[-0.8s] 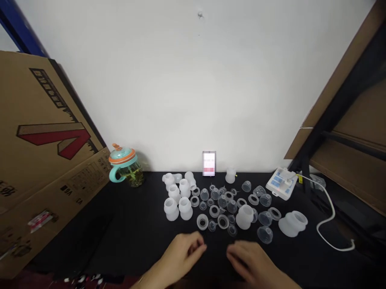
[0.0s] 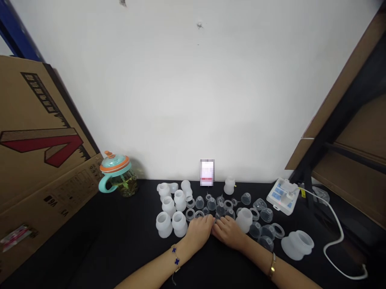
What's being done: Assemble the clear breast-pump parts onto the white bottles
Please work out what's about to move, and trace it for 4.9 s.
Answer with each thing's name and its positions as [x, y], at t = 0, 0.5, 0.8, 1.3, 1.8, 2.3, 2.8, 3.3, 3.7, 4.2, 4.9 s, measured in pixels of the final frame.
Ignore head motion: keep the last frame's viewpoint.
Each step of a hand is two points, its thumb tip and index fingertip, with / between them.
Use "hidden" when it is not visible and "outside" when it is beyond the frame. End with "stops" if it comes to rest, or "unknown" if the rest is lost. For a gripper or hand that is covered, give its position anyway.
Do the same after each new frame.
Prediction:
left hand: [210, 220]/[210, 225] [211, 231]/[212, 231] [220, 251]/[214, 252] [214, 236]/[215, 230] [211, 228]/[211, 211] [208, 225]/[209, 211] [208, 227]/[208, 212] [209, 230]/[210, 215] [211, 231]/[210, 215] [211, 229]/[210, 214] [210, 227]/[210, 213]
right hand: [212, 228]/[216, 232] [212, 235]/[217, 235] [214, 234]/[218, 237] [218, 226]/[214, 225] [219, 223]/[214, 226] [215, 221]/[209, 223] [214, 224]/[209, 225] [215, 228]/[212, 217] stops

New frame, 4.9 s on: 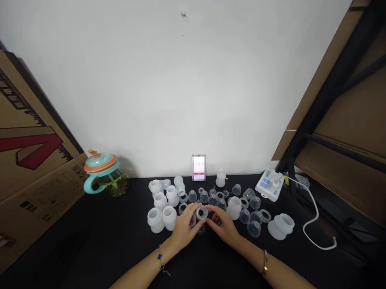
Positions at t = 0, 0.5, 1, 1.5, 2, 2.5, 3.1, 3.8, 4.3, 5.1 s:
clear silicone nipple: hidden hidden hidden hidden hidden hidden [210, 218] [212, 205] [210, 208] [211, 208]
right hand: [206, 219]/[203, 207] [206, 220]/[203, 208] [205, 221]/[203, 208] [206, 220]/[203, 209] [209, 215]/[204, 208] [213, 213]/[210, 211] [208, 222]/[206, 218] [216, 207]/[213, 199] [212, 215]/[211, 203] [212, 214]/[210, 202]

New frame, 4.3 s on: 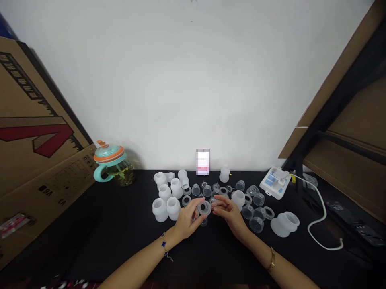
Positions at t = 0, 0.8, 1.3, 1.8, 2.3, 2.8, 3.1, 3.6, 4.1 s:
right hand: [215, 209]/[214, 197] [215, 208]/[213, 196] [213, 208]/[213, 198] [216, 203]/[211, 197] [223, 197]/[212, 205] [224, 196]/[213, 208] [218, 200]/[213, 201] stops

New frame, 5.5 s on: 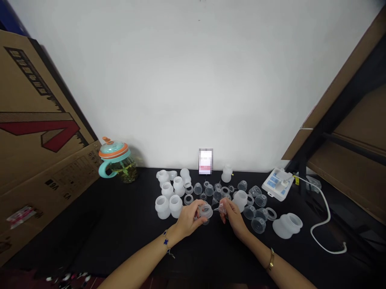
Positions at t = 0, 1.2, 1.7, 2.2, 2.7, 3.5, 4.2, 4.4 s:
clear plastic screw ring: [206, 211] [206, 206] [206, 206] [205, 205] [206, 203] [208, 206] [210, 208] [211, 208]
clear silicone nipple: [221, 208] [216, 201] [219, 203] [219, 203] [218, 204] [216, 208] stops
left hand: [206, 218]/[206, 205] [206, 213]/[205, 200] [205, 211]/[205, 198] [203, 210]/[206, 199] [205, 210]/[204, 195] [206, 212]/[207, 199] [208, 213]/[210, 199] [209, 213]/[211, 200]
right hand: [223, 199]/[220, 208] [216, 206]/[216, 198] [221, 199]/[218, 206] [220, 199]/[218, 207] [218, 203]/[215, 201] [215, 205]/[209, 201] stops

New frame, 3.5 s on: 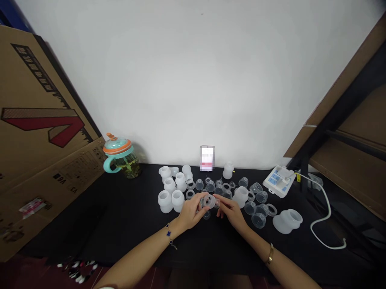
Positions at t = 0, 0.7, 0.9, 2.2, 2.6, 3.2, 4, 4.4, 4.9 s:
clear plastic screw ring: [209, 201] [211, 203] [212, 204] [213, 206] stops
left hand: [207, 207]/[208, 195] [209, 208]/[211, 195] [210, 208]/[212, 195] [212, 214]/[212, 201] [213, 214]/[212, 202] [213, 215]/[213, 204] [209, 207]/[212, 205] stops
right hand: [216, 201]/[210, 197] [216, 201]/[210, 197] [215, 202]/[210, 198] [215, 207]/[210, 200] [214, 207]/[211, 203] [213, 207]/[211, 205] [213, 206]/[212, 208] [215, 206]/[210, 200] [214, 205]/[211, 202]

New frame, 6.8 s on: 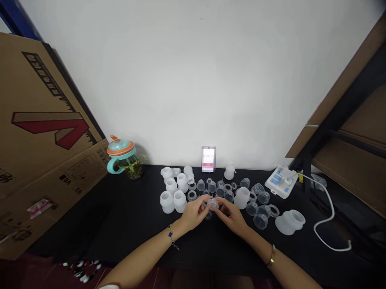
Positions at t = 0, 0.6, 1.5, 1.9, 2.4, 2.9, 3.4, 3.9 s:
clear plastic screw ring: [212, 205] [212, 207] [212, 212] [213, 210] [213, 206] [211, 190] [211, 198] [212, 197]
clear silicone nipple: [212, 203] [212, 204] [213, 209] [213, 208] [213, 203] [212, 189] [211, 197] [212, 195]
left hand: [210, 206]/[212, 198] [208, 209]/[211, 204] [208, 212]/[213, 205] [209, 210]/[212, 205] [210, 208]/[212, 206] [213, 193]/[212, 196] [213, 201]/[212, 204] [211, 200]/[211, 204]
right hand: [215, 209]/[212, 200] [216, 209]/[213, 202] [216, 212]/[211, 205] [216, 211]/[212, 205] [215, 208]/[212, 206] [213, 192]/[212, 198] [213, 201]/[211, 200] [212, 201]/[211, 199]

